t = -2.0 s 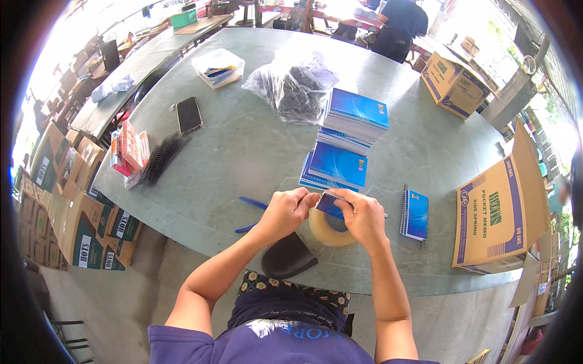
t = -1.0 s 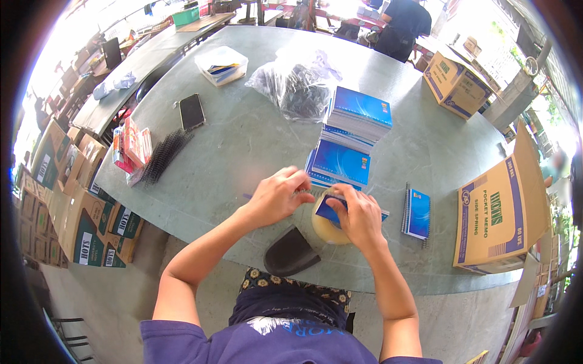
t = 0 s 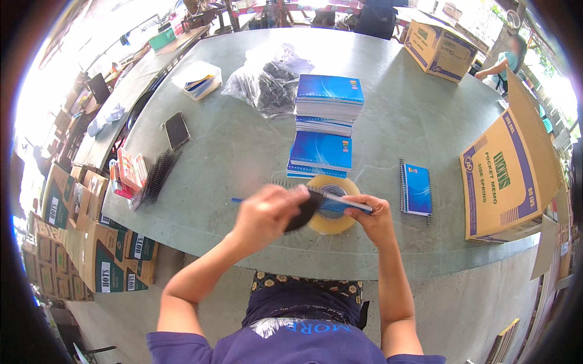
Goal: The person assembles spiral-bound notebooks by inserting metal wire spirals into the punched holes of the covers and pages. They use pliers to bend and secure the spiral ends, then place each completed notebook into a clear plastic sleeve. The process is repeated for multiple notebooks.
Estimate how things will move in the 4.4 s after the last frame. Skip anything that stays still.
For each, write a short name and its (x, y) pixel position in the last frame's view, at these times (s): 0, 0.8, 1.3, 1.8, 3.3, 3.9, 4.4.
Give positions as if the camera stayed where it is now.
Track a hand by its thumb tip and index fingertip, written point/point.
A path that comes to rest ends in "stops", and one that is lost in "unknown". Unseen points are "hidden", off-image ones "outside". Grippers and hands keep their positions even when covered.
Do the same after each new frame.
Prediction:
blue pocket notebook: (339, 204) (354, 208) (331, 203) (349, 203) (414, 187) stops
blue pocket notebook: (322, 150) (322, 150) (322, 150) (322, 150) (322, 150) (322, 151) (335, 194)
black rounded rubber pad: (302, 208) (332, 202) (293, 243) (285, 244) stops
black wire spiral: (290, 185) (313, 194) (328, 200) (348, 201) (400, 184) stops
left hand: (287, 204)/(296, 186) (322, 203)/(335, 184) (296, 236)/(301, 217) (341, 205)/(348, 186) (349, 192)/(355, 180) (295, 174)/(303, 162) (173, 179)/(173, 182)
right hand: (344, 211)/(341, 200) (345, 214)/(342, 200) (342, 213)/(340, 197) (352, 211)/(350, 205) (403, 213)/(408, 197) (406, 201)/(417, 182) (344, 190)/(340, 182)

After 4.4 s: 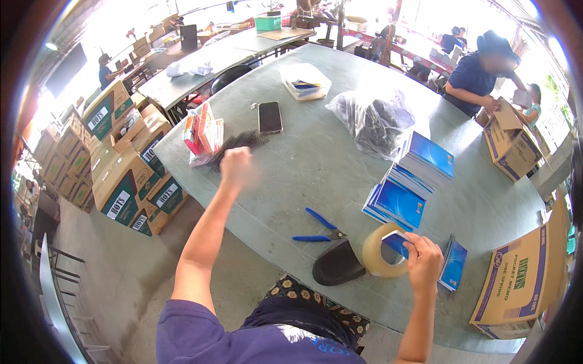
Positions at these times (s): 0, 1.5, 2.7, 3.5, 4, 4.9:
blue pocket notebook: (399, 243) (392, 238) (387, 239) (405, 251) (401, 252) (384, 240)
black rounded rubber pad: (338, 265) (338, 265) (341, 267) (380, 231) (372, 244) (349, 267)
black wire spiral: hidden (375, 229) (363, 211) (363, 210) (363, 209) (364, 220)
left hand: (252, 159)/(251, 162) (374, 235)/(377, 229) (343, 259)/(347, 238) (368, 228)/(383, 213) (361, 239)/(377, 226) (308, 237)/(321, 223)
right hand: (408, 244)/(409, 235) (396, 239)/(396, 230) (389, 232)/(395, 225) (405, 258)/(408, 248) (400, 260)/(404, 250) (383, 236)/(389, 230)

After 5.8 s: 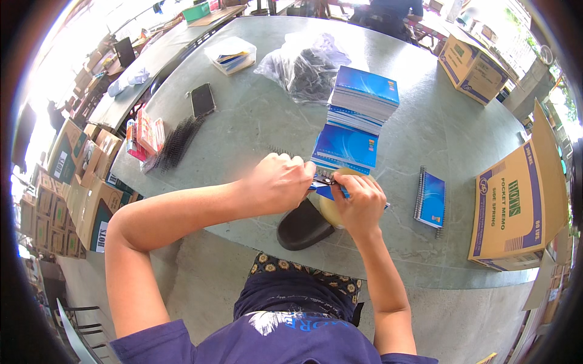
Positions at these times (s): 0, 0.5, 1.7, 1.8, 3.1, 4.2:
blue pocket notebook: (330, 192) (350, 198) (367, 209) (364, 207) (352, 210) (372, 214)
black rounded rubber pad: (303, 227) (303, 227) (342, 186) (341, 175) (332, 234) (332, 234)
blue-handled pliers: (318, 181) (274, 189) stops
black wire spiral: (296, 158) (308, 178) hidden hidden (352, 206) (373, 213)
left hand: (309, 194)/(296, 178) (302, 212)/(295, 192) (326, 195)/(339, 178) (326, 185)/(337, 167) (338, 208)/(346, 190) (357, 221)/(361, 203)
right hand: (333, 186)/(337, 179) (357, 202)/(360, 192) (359, 215)/(360, 200) (359, 214)/(360, 199) (354, 212)/(357, 196) (383, 220)/(388, 207)

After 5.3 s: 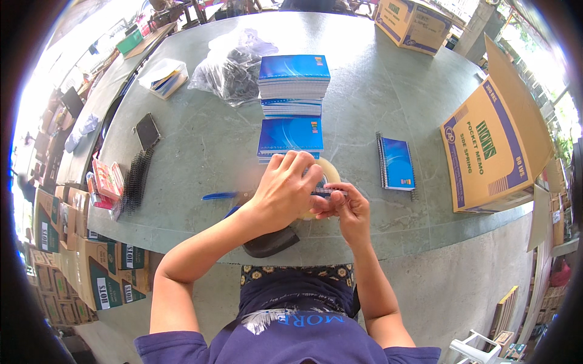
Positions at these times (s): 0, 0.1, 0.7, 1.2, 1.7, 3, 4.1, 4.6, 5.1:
blue pocket notebook: (323, 192) (321, 196) (325, 200) (285, 195) (366, 182) (398, 163) stops
blue pocket notebook: (291, 134) (291, 134) (291, 134) (291, 134) (291, 134) (293, 135) (314, 178) (298, 179) (291, 180)
black wire spiral: (326, 190) (331, 191) (332, 194) (287, 184) (381, 190) (382, 161) stops
black wire spiral: hidden hidden hidden hidden hidden hidden (139, 190) (208, 171) (273, 170)
left hand: (320, 195)/(315, 177) (317, 197)/(311, 181) (325, 205)/(324, 187) (336, 207)/(343, 199) (361, 234)/(364, 206) (259, 156)/(267, 144) (152, 188)/(149, 191) (220, 171)/(221, 154) (274, 177)/(271, 170)
right hand: (330, 197)/(325, 183) (330, 196)/(326, 182) (332, 202)/(329, 194) (332, 205)/(332, 198) (378, 191)/(369, 186) outside (329, 173)/(326, 166) (309, 175)/(309, 165) (301, 172)/(299, 166)

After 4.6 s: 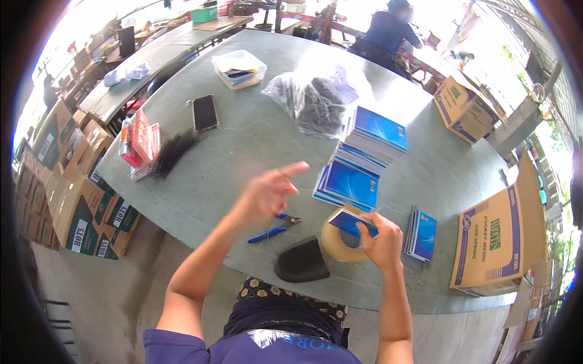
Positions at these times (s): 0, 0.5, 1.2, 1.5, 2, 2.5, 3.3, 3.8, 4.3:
blue pocket notebook: (352, 224) (348, 224) (346, 227) (340, 236) (346, 230) (348, 230) (363, 231) (357, 231) (353, 234)
black rounded rubber pad: (302, 261) (302, 261) (302, 261) (302, 261) (302, 261) (302, 261) (338, 216) (320, 265) (320, 266)
black wire spiral: (282, 187) (336, 210) (332, 211) (334, 219) (331, 211) (339, 213) (348, 214) (322, 208) (340, 225)
left hand: (295, 192)/(301, 177) (334, 216)/(334, 208) (333, 216)/(329, 203) (337, 218)/(335, 205) (336, 218)/(333, 204) (341, 215)/(338, 204) (322, 216)/(326, 196) (318, 242)/(318, 226) (339, 225)/(335, 216)
right hand: (361, 224)/(364, 216) (358, 219)/(357, 214) (344, 225)/(351, 214) (337, 229)/(345, 220) (350, 221)/(354, 216) (352, 224)/(356, 215) (368, 241)/(370, 229) (366, 238)/(368, 228) (360, 241)/(361, 230)

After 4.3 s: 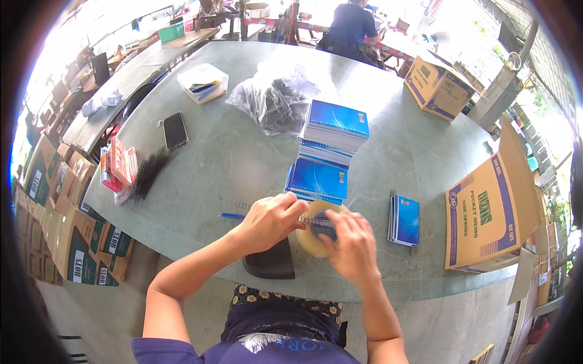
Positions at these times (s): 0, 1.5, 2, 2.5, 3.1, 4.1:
blue pocket notebook: (323, 227) (327, 224) (322, 223) (316, 221) (311, 216) (339, 229)
black rounded rubber pad: (271, 261) (271, 261) (271, 261) (271, 261) (271, 261) (309, 236)
blue-handled pliers: (233, 217) (294, 219) (306, 215) (298, 214) (248, 224) (239, 218)
black wire spiral: (308, 220) hidden hidden hidden (274, 198) hidden
left hand: (306, 220)/(300, 212) (286, 237)/(288, 208) (291, 231)/(285, 205) (289, 229)/(274, 208) (258, 238)/(242, 218) (293, 232)/(299, 209)
right hand: (332, 233)/(331, 223) (319, 217)/(324, 208) (317, 216)/(322, 212) (310, 218)/(314, 213) (318, 216)/(323, 207) (340, 231)/(341, 221)

